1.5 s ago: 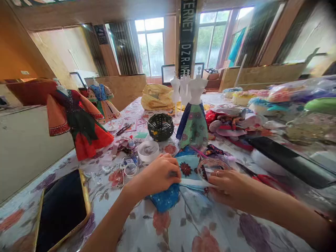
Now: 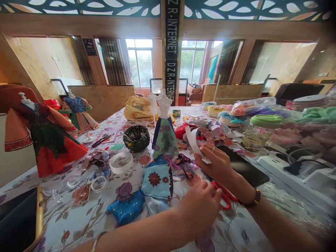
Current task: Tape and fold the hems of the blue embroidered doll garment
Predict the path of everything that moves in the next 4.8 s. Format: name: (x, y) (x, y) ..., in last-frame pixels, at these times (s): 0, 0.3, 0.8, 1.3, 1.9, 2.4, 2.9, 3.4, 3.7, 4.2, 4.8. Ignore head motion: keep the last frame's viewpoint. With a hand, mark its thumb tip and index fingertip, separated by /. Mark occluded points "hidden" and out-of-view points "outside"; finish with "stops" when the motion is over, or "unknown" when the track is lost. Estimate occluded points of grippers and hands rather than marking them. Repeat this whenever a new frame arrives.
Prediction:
roll of white tape: (198, 142) (203, 141) (194, 145) (195, 144) (183, 157) (179, 164) (181, 160) (186, 159) (192, 155) (205, 147) (206, 142)
red-handled scissors: (223, 193) (235, 201) (186, 201) (170, 192) (138, 169) (150, 163) (153, 178) (192, 200) (205, 214) (194, 231) (168, 188)
left hand: (218, 205)/(218, 198) (231, 199)/(230, 196) (195, 203)/(200, 201) (175, 189)/(169, 184) (138, 164)/(144, 157) (166, 154)/(149, 145) (172, 171)/(150, 156) (198, 194)/(184, 190) (201, 209)/(204, 203) (212, 214)/(219, 208) (173, 183)/(164, 162)
right hand: (197, 153)/(202, 162) (200, 152)/(203, 162) (195, 156)/(203, 166) (198, 152)/(201, 163) (185, 168)/(187, 177) (180, 178)/(184, 185) (182, 168)/(187, 178) (185, 167)/(193, 177) (192, 168)/(195, 174) (203, 156)/(202, 164) (205, 150)/(204, 161)

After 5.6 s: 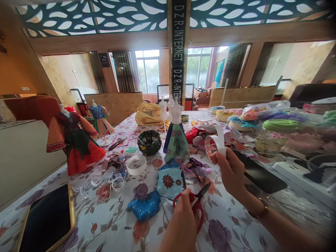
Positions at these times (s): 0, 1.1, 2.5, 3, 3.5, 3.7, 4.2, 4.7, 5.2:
roll of white tape: (215, 147) (194, 149) (201, 149) (200, 151) (198, 152) (198, 152) (196, 153) stops
red-handled scissors: (193, 202) (174, 154) (187, 170) (190, 176) (188, 173) (187, 172) (186, 171) (185, 172) (182, 170)
left hand: (193, 211)/(194, 192) (180, 150)/(175, 144) (189, 182)/(182, 164) (192, 185)/(186, 169) (187, 175)/(185, 168) (186, 174)/(183, 168) (185, 171)/(182, 168) (183, 171)/(182, 168) (184, 173)/(179, 168)
right hand: (217, 152)/(215, 159) (199, 160)/(197, 163) (207, 155)/(213, 152) (207, 157)/(213, 155) (206, 159)/(211, 157) (206, 160)/(211, 158) (205, 160)/(210, 158) (204, 159)/(210, 158) (202, 158)/(205, 153)

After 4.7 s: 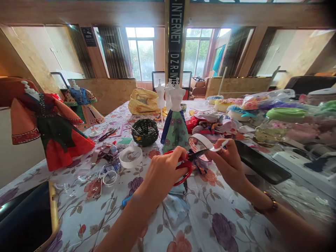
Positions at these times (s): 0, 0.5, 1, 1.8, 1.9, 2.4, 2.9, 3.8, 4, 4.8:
roll of white tape: (200, 145) (199, 147) (195, 150) (189, 151) (189, 150) (194, 148) (188, 151) (191, 154) (189, 154) (185, 162)
red-handled scissors: (187, 165) (183, 162) (172, 148) (191, 158) (191, 159) (197, 164) (200, 164) (199, 165) (199, 166) (209, 178)
left hand: (184, 164)/(184, 161) (185, 166)/(180, 161) (183, 147)/(169, 146) (193, 165)/(188, 161) (191, 163)/(188, 161) (192, 159)/(186, 160) (196, 162)/(185, 162) (194, 162)/(188, 164) (187, 154)/(181, 157) (189, 152)/(192, 155)
right hand: (210, 151)/(217, 149) (206, 150)/(210, 144) (201, 152)/(200, 142) (194, 163)/(186, 158) (194, 166)/(188, 158) (193, 166)/(188, 161) (198, 164)/(187, 169) (197, 163)/(190, 164) (195, 165)/(190, 165) (213, 180)/(200, 179)

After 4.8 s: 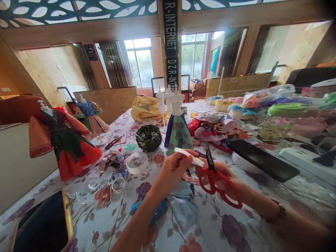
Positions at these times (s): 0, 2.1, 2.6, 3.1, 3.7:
roll of white tape: (190, 164) (177, 152) stops
red-handled scissors: (214, 178) hidden hidden hidden (202, 182)
left hand: (193, 154)/(196, 157) (176, 150)/(183, 151) stops

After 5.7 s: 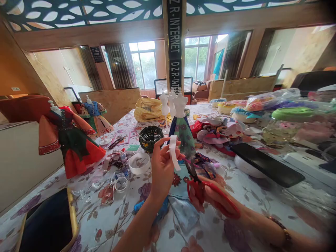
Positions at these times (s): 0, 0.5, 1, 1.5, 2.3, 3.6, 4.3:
roll of white tape: (173, 150) (174, 151) (180, 151) (182, 155) (179, 157) (171, 152) (172, 154)
red-handled scissors: (202, 185) (206, 173) (210, 173) (213, 175) (209, 182) (199, 190) (198, 192)
left hand: (182, 150)/(171, 140) (181, 155)/(173, 137) (180, 149)/(176, 134) (186, 156)/(176, 133) (181, 157)/(176, 131) (167, 144)/(162, 130) (169, 146)/(164, 130)
right hand: (206, 186)/(199, 203) (200, 173)/(199, 182) (199, 174)/(198, 176) (197, 178)/(204, 177) (196, 189)/(198, 184) (191, 197)/(206, 198) (195, 199)/(204, 200)

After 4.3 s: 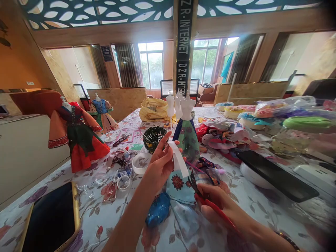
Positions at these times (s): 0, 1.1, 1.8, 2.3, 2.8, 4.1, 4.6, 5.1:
roll of white tape: (177, 156) (179, 157) (179, 158) (179, 158) (179, 158) (178, 158) (184, 163) (186, 165)
red-handled scissors: (202, 198) (204, 199) (205, 200) (205, 201) (205, 199) (206, 202) (207, 203) (208, 204)
left hand: (175, 148)/(171, 132) (177, 149)/(173, 132) (185, 164)/(176, 133) (185, 165)/(176, 133) (185, 162)/(176, 134) (185, 171)/(176, 135) (190, 178)/(183, 137) (192, 182)/(187, 140)
right hand: (199, 205)/(208, 207) (197, 206)/(211, 208) (194, 206)/(211, 210) (193, 208)/(209, 211) (197, 202)/(200, 210) (205, 212)/(205, 214) (208, 213)/(207, 214) (210, 212)/(205, 214)

